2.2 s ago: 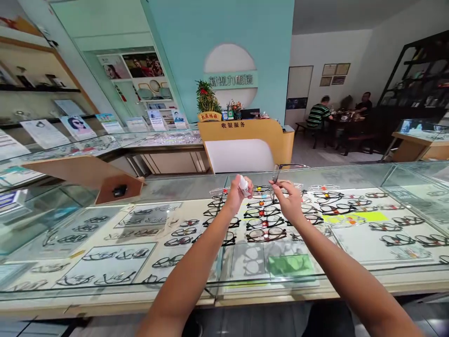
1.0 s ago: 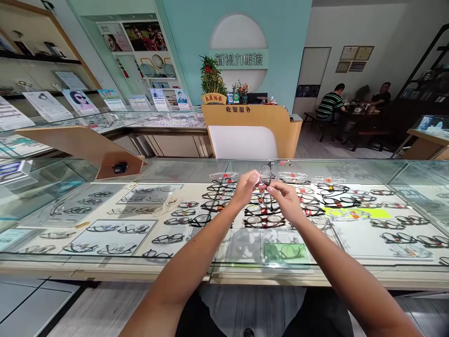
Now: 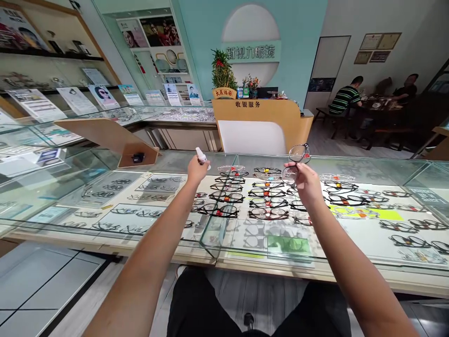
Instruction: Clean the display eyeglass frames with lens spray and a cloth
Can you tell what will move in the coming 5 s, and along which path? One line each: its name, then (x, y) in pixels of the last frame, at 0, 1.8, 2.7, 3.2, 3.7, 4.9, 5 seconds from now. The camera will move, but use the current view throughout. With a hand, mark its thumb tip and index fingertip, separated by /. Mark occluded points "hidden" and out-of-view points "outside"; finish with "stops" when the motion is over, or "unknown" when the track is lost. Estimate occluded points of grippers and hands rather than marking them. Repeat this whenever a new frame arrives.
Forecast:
small white spray bottle: (201, 155) (201, 165) stops
dark-framed eyeglasses: (295, 164) (305, 157) (290, 119) (291, 122) stops
beige cleaning cloth: hidden (285, 159) (276, 135) (276, 139) (282, 146) (282, 149) (282, 150)
left hand: (208, 162)/(205, 159) (293, 150)/(288, 154) (278, 133)/(276, 134) (281, 138)/(280, 138) (280, 134)/(282, 141) (291, 126)/(277, 127) (289, 127)/(278, 126)
right hand: (297, 164)/(291, 165) (309, 157)/(300, 156) (289, 122)/(285, 123) (292, 124)/(285, 125) (292, 122)/(285, 123) (296, 119)/(287, 122) (295, 120)/(287, 122)

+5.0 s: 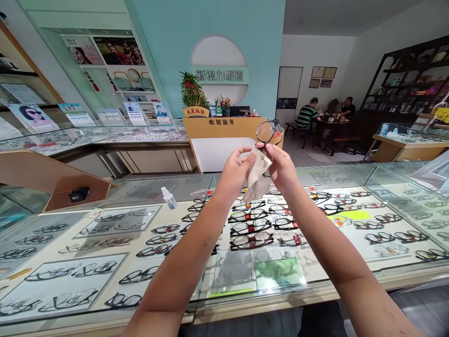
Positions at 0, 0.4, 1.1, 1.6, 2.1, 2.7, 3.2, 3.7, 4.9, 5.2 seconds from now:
dark-framed eyeglasses: (265, 144) (266, 143) (261, 145) (266, 141) (262, 138) (254, 160) stops
beige cleaning cloth: (257, 174) (259, 172) (253, 173) (258, 170) (254, 169) (236, 164) (234, 169) (243, 161) (242, 162) (238, 167)
left hand: (261, 153)/(252, 150) (267, 159)/(264, 157) (269, 160)/(263, 153) (271, 164)/(267, 157) (257, 145)/(264, 150) (231, 131)/(243, 148) (238, 139)/(249, 154) (256, 161)/(249, 151) (257, 157)/(248, 150) (229, 132)/(238, 149)
right hand: (266, 145)/(260, 146) (268, 143)/(261, 145) (263, 146)/(256, 147) (268, 143)/(261, 146) (264, 139)/(256, 144) (254, 158)/(248, 166) (252, 162)/(248, 170) (257, 157)/(254, 167) stops

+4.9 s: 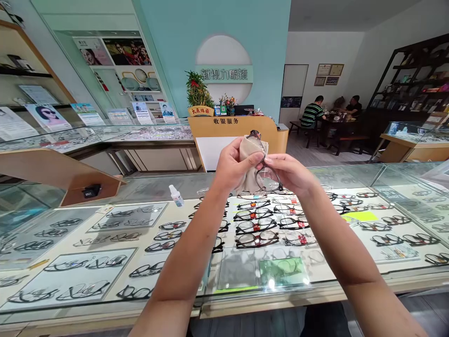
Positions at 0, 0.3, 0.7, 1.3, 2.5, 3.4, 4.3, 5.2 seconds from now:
dark-framed eyeglasses: (263, 162) (263, 162) (267, 156) (257, 162) (264, 125) (261, 130) (259, 134) (264, 131)
beige cleaning cloth: (250, 161) (246, 166) (238, 158) (225, 154) (212, 145) (216, 145) (218, 148) (224, 146)
left hand: (266, 156)/(256, 149) (238, 131)/(246, 148) (219, 127)/(237, 128) (200, 123)/(220, 121) (257, 142)/(220, 107) (252, 145)/(227, 118) (253, 147)/(229, 115) (250, 144)/(230, 117)
right hand: (263, 159)/(258, 166) (263, 157)/(258, 166) (268, 152)/(263, 165) (257, 175)/(260, 182) (289, 152)/(307, 112) (283, 147)/(291, 122) (277, 153)/(280, 138) (279, 149)/(296, 113)

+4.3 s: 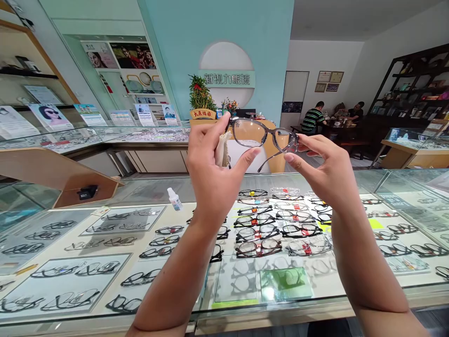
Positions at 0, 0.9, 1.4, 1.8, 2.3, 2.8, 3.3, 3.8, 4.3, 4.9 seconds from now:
dark-framed eyeglasses: (265, 136) (270, 133) (266, 132) (266, 134) (272, 136) (270, 137) (271, 138) (272, 137) (273, 139) (275, 141)
beige cleaning cloth: (222, 150) (227, 149) (228, 150) (228, 156) (229, 155) (228, 154) (229, 151) (231, 152) (233, 153) (235, 156)
left hand: (258, 150)/(234, 115) (255, 146)/(234, 118) (258, 145)/(228, 115) (262, 149)/(222, 117) (268, 152)/(231, 120) (270, 152)/(234, 119) (266, 151)/(235, 120) (269, 157)/(238, 119) (269, 156)/(238, 120) (276, 165)/(236, 122)
right hand: (284, 157)/(287, 141) (287, 153)/(307, 115) (284, 154)/(305, 109) (304, 139)/(300, 117) (313, 132)/(303, 129) (304, 135)/(298, 137) (313, 135)/(307, 130) (316, 133)/(310, 128) (316, 131)/(310, 128) (314, 130)/(309, 131)

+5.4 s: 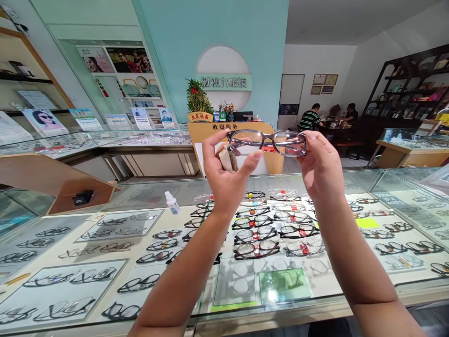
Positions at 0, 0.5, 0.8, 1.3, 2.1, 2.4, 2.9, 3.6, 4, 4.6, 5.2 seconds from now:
dark-framed eyeglasses: (267, 142) (271, 144) (269, 145) (317, 169) (348, 242) (347, 242) (345, 240) (349, 240) stops
beige cleaning cloth: (228, 158) (254, 190) (255, 193) (250, 169) (254, 171) (257, 171) (259, 173) (261, 174) stops
left hand: (260, 152)/(229, 131) (255, 141)/(268, 158) (257, 141)/(272, 164) (275, 166)/(263, 175) (273, 171)/(262, 179) (275, 172)/(263, 179) (277, 173)/(265, 180) (278, 175)/(266, 182) (281, 176)/(268, 184) stops
right hand: (308, 135)/(300, 140) (272, 165)/(270, 157) (271, 168)/(270, 164) (322, 194)/(325, 185) (362, 250)/(353, 246) (361, 249)/(353, 246) (360, 246)/(350, 243) (332, 202)/(327, 201) (326, 198)/(323, 197) (329, 200)/(320, 197) (323, 203)/(321, 203)

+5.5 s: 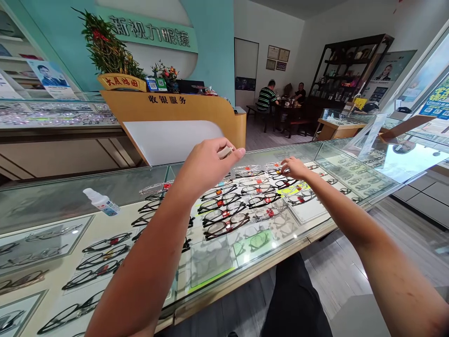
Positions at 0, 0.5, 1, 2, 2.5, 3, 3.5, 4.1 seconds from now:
beige cleaning cloth: (224, 152) (225, 151) (223, 150) (207, 147) (172, 174) (192, 136) (153, 123) (206, 146)
clear-framed eyeglasses: (282, 168) (281, 168) (291, 177) (279, 153) (172, 117) (212, 118) (218, 134) (243, 95)
left hand: (245, 151)/(232, 162) (244, 151)/(232, 161) (243, 151)/(231, 160) (237, 147)/(224, 159) (210, 127)/(207, 146) (224, 131)/(215, 140) (169, 114)/(168, 109) (221, 145)/(222, 145)
right hand: (283, 174)/(281, 175) (281, 174)/(280, 175) (296, 182)/(294, 183) (283, 155)/(280, 154) (226, 127)/(209, 121) (219, 127)/(220, 136) (228, 136)/(229, 142) (246, 103)/(241, 114)

